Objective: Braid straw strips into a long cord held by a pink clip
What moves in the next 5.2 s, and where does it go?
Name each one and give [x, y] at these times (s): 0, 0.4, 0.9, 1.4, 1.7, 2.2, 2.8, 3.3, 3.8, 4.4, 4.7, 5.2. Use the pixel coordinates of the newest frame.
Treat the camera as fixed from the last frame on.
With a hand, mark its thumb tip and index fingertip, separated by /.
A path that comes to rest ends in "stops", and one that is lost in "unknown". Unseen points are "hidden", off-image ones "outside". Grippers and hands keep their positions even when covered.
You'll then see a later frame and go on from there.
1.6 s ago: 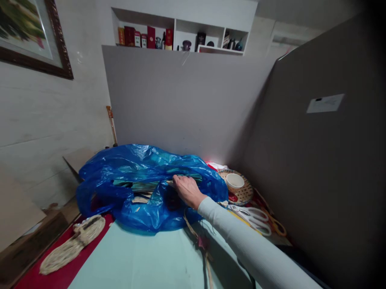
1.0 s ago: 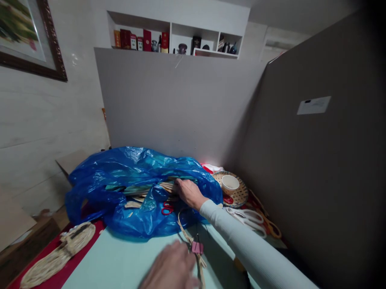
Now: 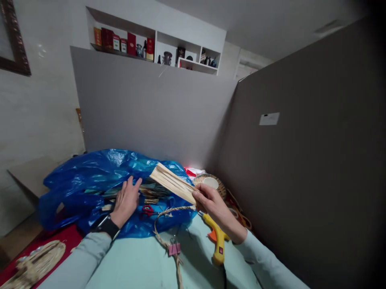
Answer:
pale dried straw husk: [175, 183] [193, 222] [207, 228] [216, 269] [216, 271] [215, 275] [213, 277] [212, 268] [245, 242] [211, 265] [209, 264] [208, 267]
left hand: [138, 188]/[142, 179] [177, 210]/[164, 186] [203, 233]/[203, 237] [217, 246]/[215, 252] [217, 250]/[212, 255] [214, 258]/[210, 262] [213, 258]/[212, 255] [203, 245]/[201, 240] [175, 213]/[172, 217] [215, 245]/[205, 250] [216, 253]/[209, 250] [216, 258]/[210, 250]
right hand: [195, 190]/[197, 200] [208, 232]/[208, 229] [249, 218]/[228, 224] [222, 250]/[215, 249] [219, 252]/[214, 251] [214, 257]/[217, 262] [214, 261]/[210, 263] [226, 259]/[217, 257] [242, 221]/[239, 226] [214, 251]/[217, 256] [211, 253]/[216, 257] [209, 259]/[213, 260]

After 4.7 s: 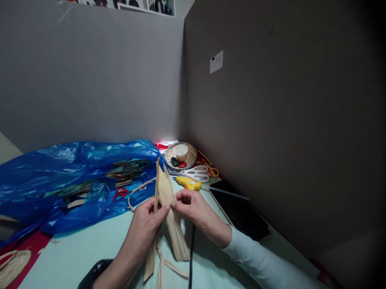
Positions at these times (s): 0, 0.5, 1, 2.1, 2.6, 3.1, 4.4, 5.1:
pale dried straw husk: [172, 214] [172, 216] [171, 219] [185, 264] [219, 200] [208, 203] stops
braided straw cord: [136, 190] [136, 190] [136, 190] [136, 190] [136, 190] [154, 235] [146, 239] [145, 235]
narrow straw strip: hidden hidden hidden [194, 195] [213, 163] [162, 254] [169, 238] [190, 257]
left hand: [174, 204]/[172, 203] [175, 208]/[173, 204] [172, 209]/[173, 199] [198, 216]/[197, 227] [149, 248]/[145, 259] [160, 262]/[161, 269] [159, 261]/[159, 265] [160, 260]/[159, 258]
right hand: [167, 205]/[175, 207] [165, 210]/[174, 210] [165, 211]/[169, 211] [178, 201]/[186, 211] [212, 173]/[219, 171] [173, 270]/[178, 272] [170, 244]/[158, 250] [168, 262]/[167, 267]

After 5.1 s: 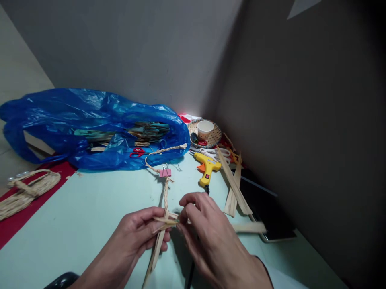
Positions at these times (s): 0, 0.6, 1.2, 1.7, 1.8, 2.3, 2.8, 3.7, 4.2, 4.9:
braided straw cord: [166, 189] [165, 193] [167, 194] [163, 197] [163, 198] [165, 195] [168, 194] [170, 196] [169, 199] [172, 205]
narrow straw strip: [205, 226] [239, 226] [235, 210] [229, 210] [230, 210] [233, 206] [231, 229] [239, 245] hidden hidden
left hand: [173, 218]/[171, 216] [168, 221]/[168, 219] [166, 225]/[169, 214] [171, 218]/[170, 222] [170, 221]/[168, 221] [177, 217]/[171, 228] [170, 225]/[170, 230] [172, 222]/[161, 232] [167, 226]/[164, 238] [178, 276]/[180, 249]
right hand: [182, 222]/[179, 226] [185, 218]/[175, 224] [182, 221]/[173, 218] [177, 228]/[175, 228] [178, 228]/[173, 226] [182, 225]/[180, 229] [173, 224]/[174, 235] [174, 220]/[177, 234] [169, 220]/[172, 239] [172, 224]/[169, 246]

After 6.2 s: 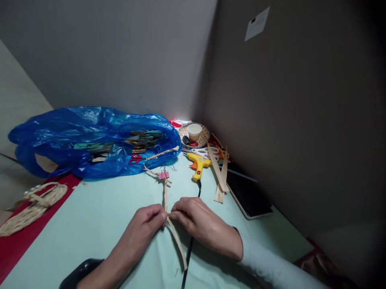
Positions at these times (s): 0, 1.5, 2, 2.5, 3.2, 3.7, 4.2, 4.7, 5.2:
left hand: [170, 213]/[164, 227] [167, 217]/[175, 227] [164, 219]/[160, 243] [170, 236]/[173, 252] [172, 212]/[173, 219] [171, 215]/[168, 235] unknown
right hand: [173, 213]/[173, 220] [168, 215]/[178, 234] [170, 217]/[179, 234] [167, 217]/[172, 234] [170, 218]/[168, 239] [174, 223]/[178, 233] [163, 248]/[166, 240] [165, 221]/[168, 230] [171, 220]/[173, 228]

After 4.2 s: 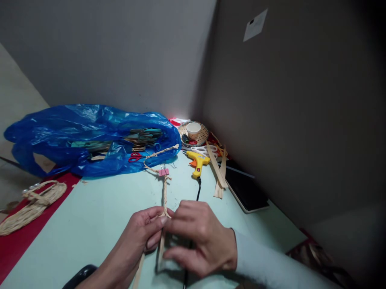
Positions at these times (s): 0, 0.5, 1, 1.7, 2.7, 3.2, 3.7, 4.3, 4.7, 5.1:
right hand: [168, 239]/[170, 233] [167, 216]/[170, 224] [173, 214]/[175, 222] [168, 222]/[174, 221] [180, 218]/[183, 236] [173, 240]/[178, 252] [178, 212]/[175, 222] [165, 203]/[169, 207] [166, 202]/[170, 211] [166, 229]/[170, 233]

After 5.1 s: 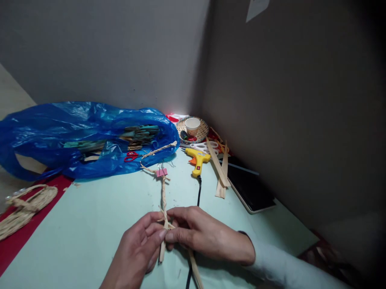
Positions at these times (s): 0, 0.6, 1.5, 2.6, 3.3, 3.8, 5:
left hand: [171, 226]/[167, 219] [169, 229]/[163, 222] [168, 256]/[178, 242] [179, 229]/[180, 241] [170, 227]/[178, 222] [172, 228]/[166, 221] [172, 277]/[184, 260]
right hand: [162, 237]/[167, 240] [167, 225]/[164, 239] [169, 232]/[170, 248] [178, 250]/[174, 252] [167, 233]/[167, 234] [172, 233]/[172, 237] [167, 239]/[173, 236]

